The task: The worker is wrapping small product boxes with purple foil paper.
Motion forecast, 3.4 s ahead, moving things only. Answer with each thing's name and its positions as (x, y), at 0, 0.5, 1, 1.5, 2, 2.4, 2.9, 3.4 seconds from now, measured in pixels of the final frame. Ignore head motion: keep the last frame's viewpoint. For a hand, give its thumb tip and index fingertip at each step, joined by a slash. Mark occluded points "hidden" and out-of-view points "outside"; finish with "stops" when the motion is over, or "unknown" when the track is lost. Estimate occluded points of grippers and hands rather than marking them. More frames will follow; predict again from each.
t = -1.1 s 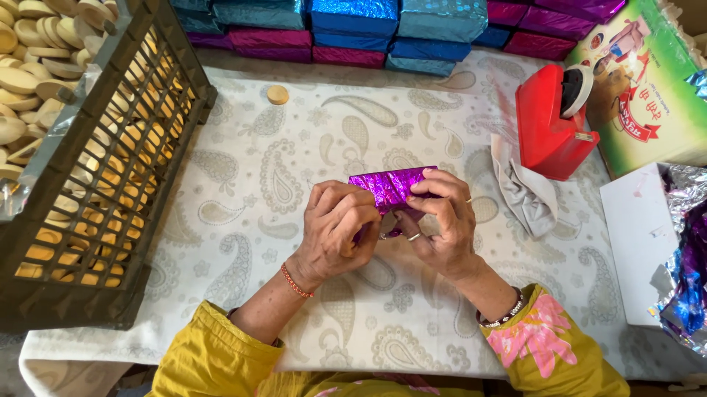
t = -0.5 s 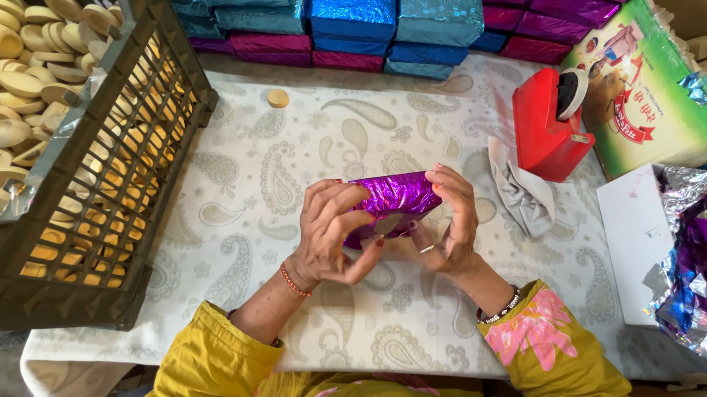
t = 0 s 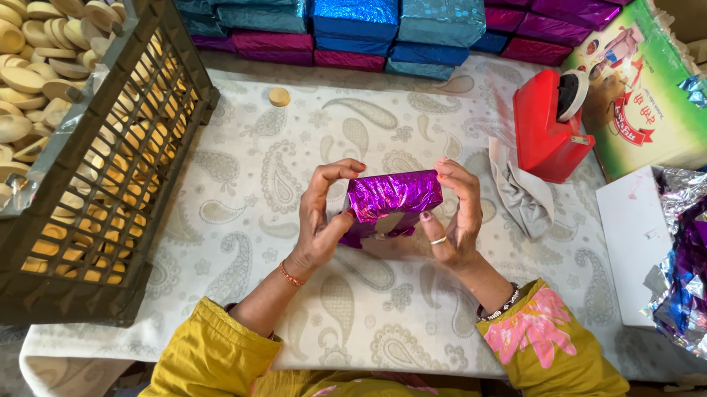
left hand: (343, 219)/(353, 178) (356, 212)/(364, 195) (360, 217)/(373, 208) (369, 215)/(365, 208) (374, 209)/(355, 163) (374, 208)/(351, 166) (374, 207)/(348, 174) (371, 203)/(347, 171)
right hand: (425, 212)/(440, 179) (422, 218)/(436, 189) (391, 228)/(389, 210) (383, 228)/(381, 212) (450, 196)/(467, 170) (427, 191)/(433, 157) (422, 193)/(433, 156) (406, 218)/(421, 186)

